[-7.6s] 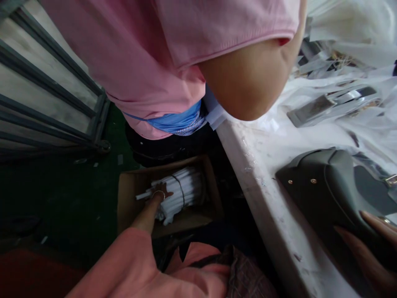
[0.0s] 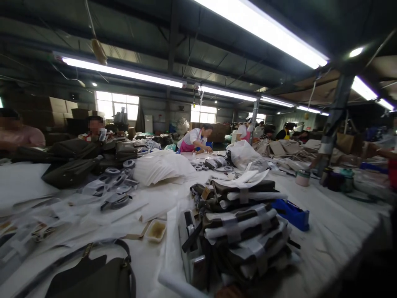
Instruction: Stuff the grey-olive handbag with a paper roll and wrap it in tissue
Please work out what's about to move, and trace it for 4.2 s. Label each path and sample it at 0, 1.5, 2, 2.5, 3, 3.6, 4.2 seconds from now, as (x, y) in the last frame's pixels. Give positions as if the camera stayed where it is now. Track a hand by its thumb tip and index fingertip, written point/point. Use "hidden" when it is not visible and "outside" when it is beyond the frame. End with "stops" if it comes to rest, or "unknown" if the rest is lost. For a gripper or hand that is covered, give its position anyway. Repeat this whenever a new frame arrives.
white paper roll: hidden hidden (200, 297) (202, 273) outside outside (250, 280)

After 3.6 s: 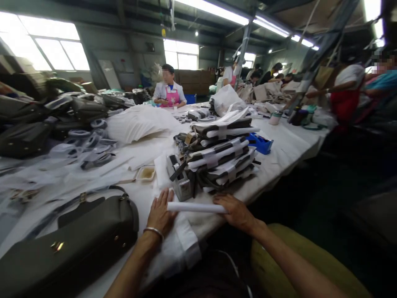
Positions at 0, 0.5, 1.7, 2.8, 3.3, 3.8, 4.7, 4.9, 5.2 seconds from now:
grey-olive handbag with gold clasp: (65, 248) (65, 248) (65, 248) (65, 248) (65, 248) (65, 248) (94, 254) (97, 245) (93, 256)
white paper roll: (197, 208) (221, 189) (222, 198) (181, 207) (197, 197) (177, 205) (122, 227) (110, 295) (115, 271)
left hand: (174, 207)/(172, 192) (207, 208)/(208, 206) (237, 220)/(226, 197) (166, 192)/(155, 187) (176, 207)/(163, 198) outside outside (81, 297)/(75, 260) (84, 281)/(101, 249)
right hand: (222, 210)/(214, 203) (241, 192)/(238, 190) (245, 196)/(236, 185) (201, 202)/(195, 189) (205, 203)/(201, 191) unknown

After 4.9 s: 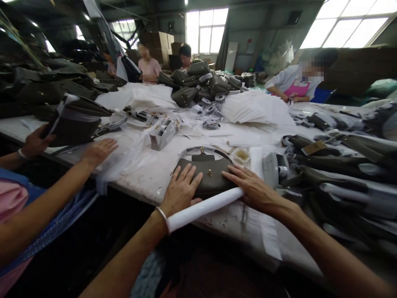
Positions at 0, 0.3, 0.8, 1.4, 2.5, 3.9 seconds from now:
white paper roll: (205, 209) (210, 199) (206, 208) hidden hidden hidden
left hand: (196, 195)/(200, 175) (196, 188)/(205, 179) (189, 195)/(201, 184) (208, 192)/(214, 181) (207, 199)/(212, 186) unknown
right hand: (239, 189)/(223, 172) (224, 185)/(216, 179) (227, 187)/(218, 181) (229, 197)/(222, 178) (225, 198)/(217, 181) (284, 167)/(285, 157)

